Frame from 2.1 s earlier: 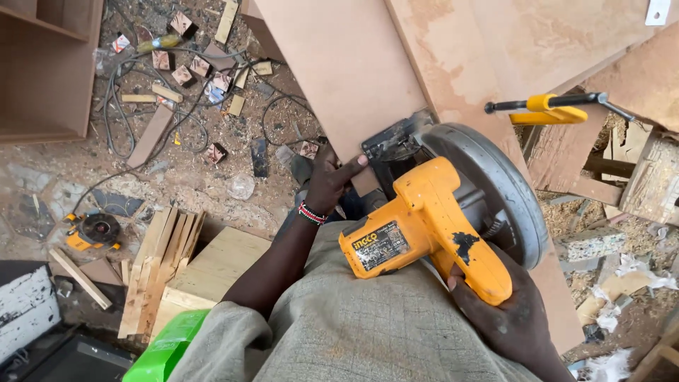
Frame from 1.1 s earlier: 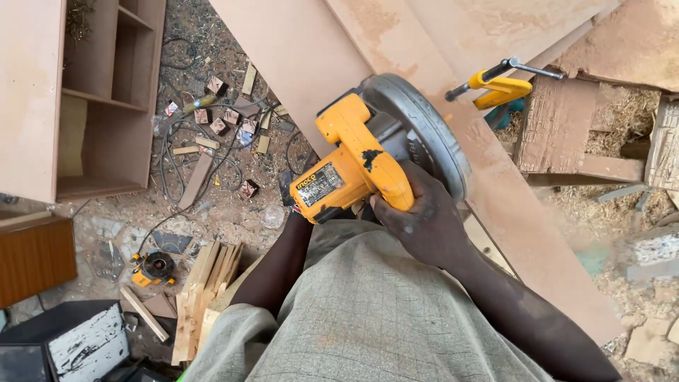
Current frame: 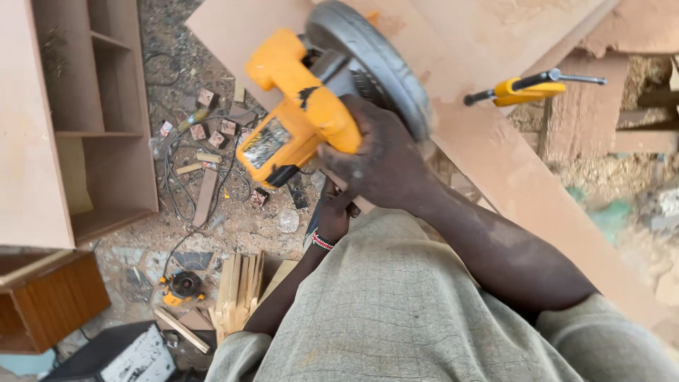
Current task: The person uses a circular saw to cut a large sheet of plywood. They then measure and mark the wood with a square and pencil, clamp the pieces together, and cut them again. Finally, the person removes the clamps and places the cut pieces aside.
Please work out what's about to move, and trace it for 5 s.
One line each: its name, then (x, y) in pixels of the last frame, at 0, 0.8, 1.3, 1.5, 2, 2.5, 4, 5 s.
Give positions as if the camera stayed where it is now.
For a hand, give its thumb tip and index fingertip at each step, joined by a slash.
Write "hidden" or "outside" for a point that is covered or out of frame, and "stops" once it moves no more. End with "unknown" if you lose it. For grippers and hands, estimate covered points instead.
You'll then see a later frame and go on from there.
yellow circular saw: (324, 95) (313, 61) (282, 33) (269, 22) outside outside (193, 2) (538, 307)
short plywood offcut strip: (231, 42) outside (347, 161) (347, 158) (333, 141) (315, 127) (288, 112) (318, 189)
left hand: (353, 188)/(349, 169) (342, 198)/(336, 187) (358, 183)/(350, 171) (360, 184)/(353, 168) (363, 183)/(357, 167) (364, 184)/(356, 164) (368, 195)/(364, 173) (314, 199)/(316, 198)
right hand: (317, 145)/(324, 117) (289, 107)/(290, 86) (257, 75)/(255, 54) (259, 70)/(249, 50) (219, 32)/(215, 16) (215, 19)/outside outside (676, 368)/(592, 204)

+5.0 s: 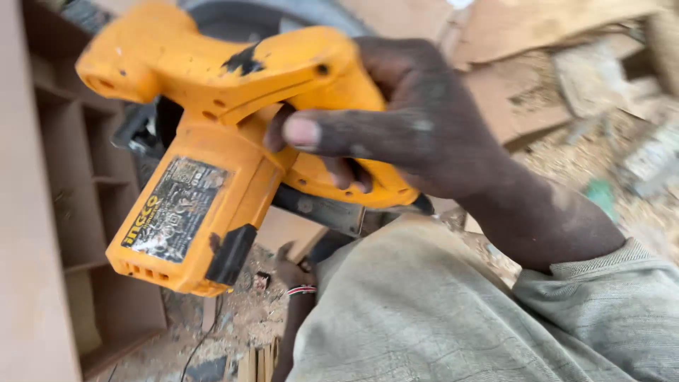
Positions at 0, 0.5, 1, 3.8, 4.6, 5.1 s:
yellow circular saw: (239, 133) (615, 73) (588, 58) hidden (536, 75) (536, 75)
short plywood offcut strip: (284, 231) (285, 271) (276, 303) (163, 124) stops
yellow C-clamp: (404, 95) (404, 95) (404, 95) (404, 85) (392, 61) (392, 61)
yellow C-clamp: hidden (264, 20) hidden hidden hidden outside
left hand: (291, 246)/(293, 246) (276, 285)/(282, 291) (266, 314)/(274, 321) (215, 205)/(217, 199) (213, 59)/(217, 51) outside
right hand: (290, 131)/(269, 91) (669, 22)/(664, 41) (582, 54)/(597, 43) (451, 66)/(445, 35) (393, 32)/(387, 38) outside

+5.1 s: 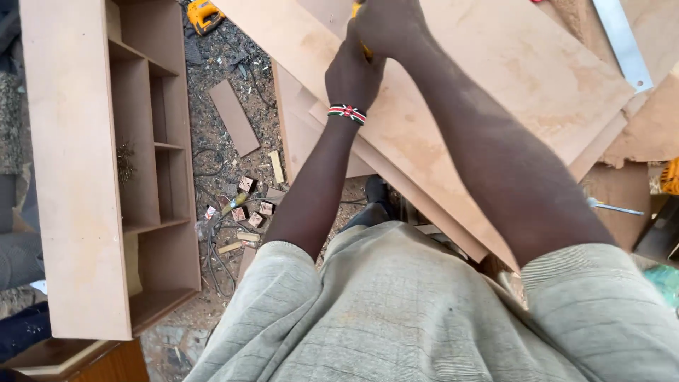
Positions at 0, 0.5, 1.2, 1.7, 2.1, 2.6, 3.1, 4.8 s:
rectangular plywood panel: (504, 85) (504, 85) (504, 85) (504, 85) (504, 85) (504, 85) (504, 85) (454, 110)
yellow C-clamp: (599, 205) (599, 205) (599, 205) (569, 205) (585, 213) (583, 219) (575, 219) hidden
yellow C-clamp: (361, 30) (362, 27) (366, 27) (353, 18) outside outside hidden hidden
left hand: (379, 49)/(358, 21) (380, 49)/outside (366, 29)/(359, 25) outside/(341, 10) outside outside (375, 109)/(365, 131) (380, 172)/(379, 168)
right hand: (365, 17)/(351, 16) (415, 12)/(416, 23) (509, 248)/(491, 244) (555, 208)/(555, 202) (574, 216)/(573, 210) (564, 211)/(576, 216) (537, 212)/(544, 219) (599, 33)/(581, 32)

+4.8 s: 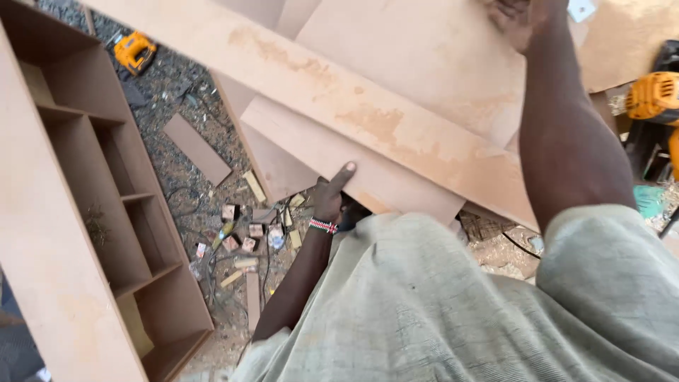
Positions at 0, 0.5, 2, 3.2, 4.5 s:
rectangular plywood panel: (408, 85) (392, 130) (288, 352) (193, 295) (162, 347)
long plywood guide strip: (355, 106) (428, 135) hidden hidden hidden
left hand: (353, 168)/(351, 164) (364, 198)/(361, 201) (282, 358)/(295, 351) (194, 354)/(202, 353) (152, 372)/(157, 371)
right hand: outside (426, 185)/(427, 131) (252, 365)/(272, 354) (179, 303)/(178, 303) (140, 335)/(146, 336)

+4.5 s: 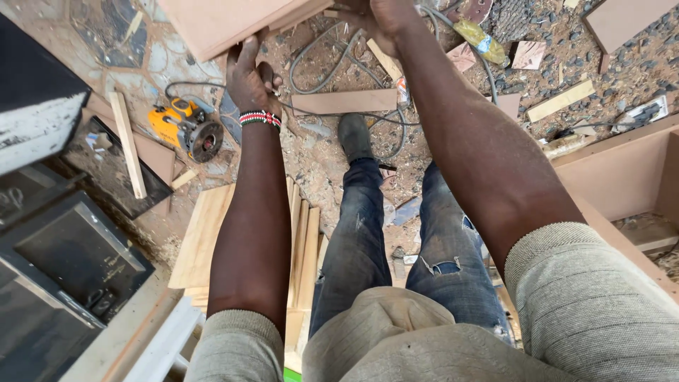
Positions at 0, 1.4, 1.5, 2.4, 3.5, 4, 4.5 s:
rectangular plywood panel: (292, 15) outside outside outside (396, 2) outside outside
left hand: (256, 39)/(249, 36) (281, 6)/(316, 14) outside/(319, 18) outside outside outside outside
right hand: outside (481, 238)/(470, 232) (481, 235)/(481, 236) (494, 236)/(492, 231) (506, 230)/(504, 228) (505, 228)/(501, 229) (502, 230)/(501, 232)

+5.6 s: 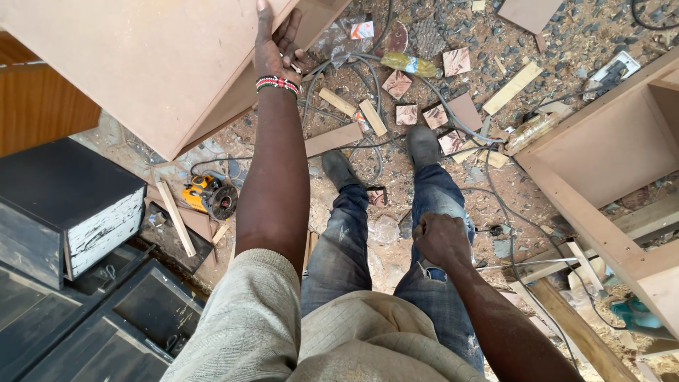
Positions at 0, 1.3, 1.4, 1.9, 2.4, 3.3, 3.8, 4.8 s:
rectangular plywood panel: (236, 98) (237, 97) (240, 87) (277, 100) (335, 165) (133, 43) (168, 21) (168, 21)
white pencil: (294, 67) (195, 173) (193, 168) hidden hidden hidden hidden hidden
left hand: (264, 6)/(292, 14) (170, 151)/(179, 150) (168, 146)/(178, 145) (201, 162)/(226, 169) (244, 230)/(247, 243) (129, 189)/(132, 186) (214, 199)/(232, 188) outside
right hand: (418, 228)/(423, 232) (314, 87)/(315, 59) (305, 58)/(302, 44) (300, 63)/(345, 65) (368, 209)/(373, 194) (210, 112)/(225, 104) (390, 316)/(389, 293) outside

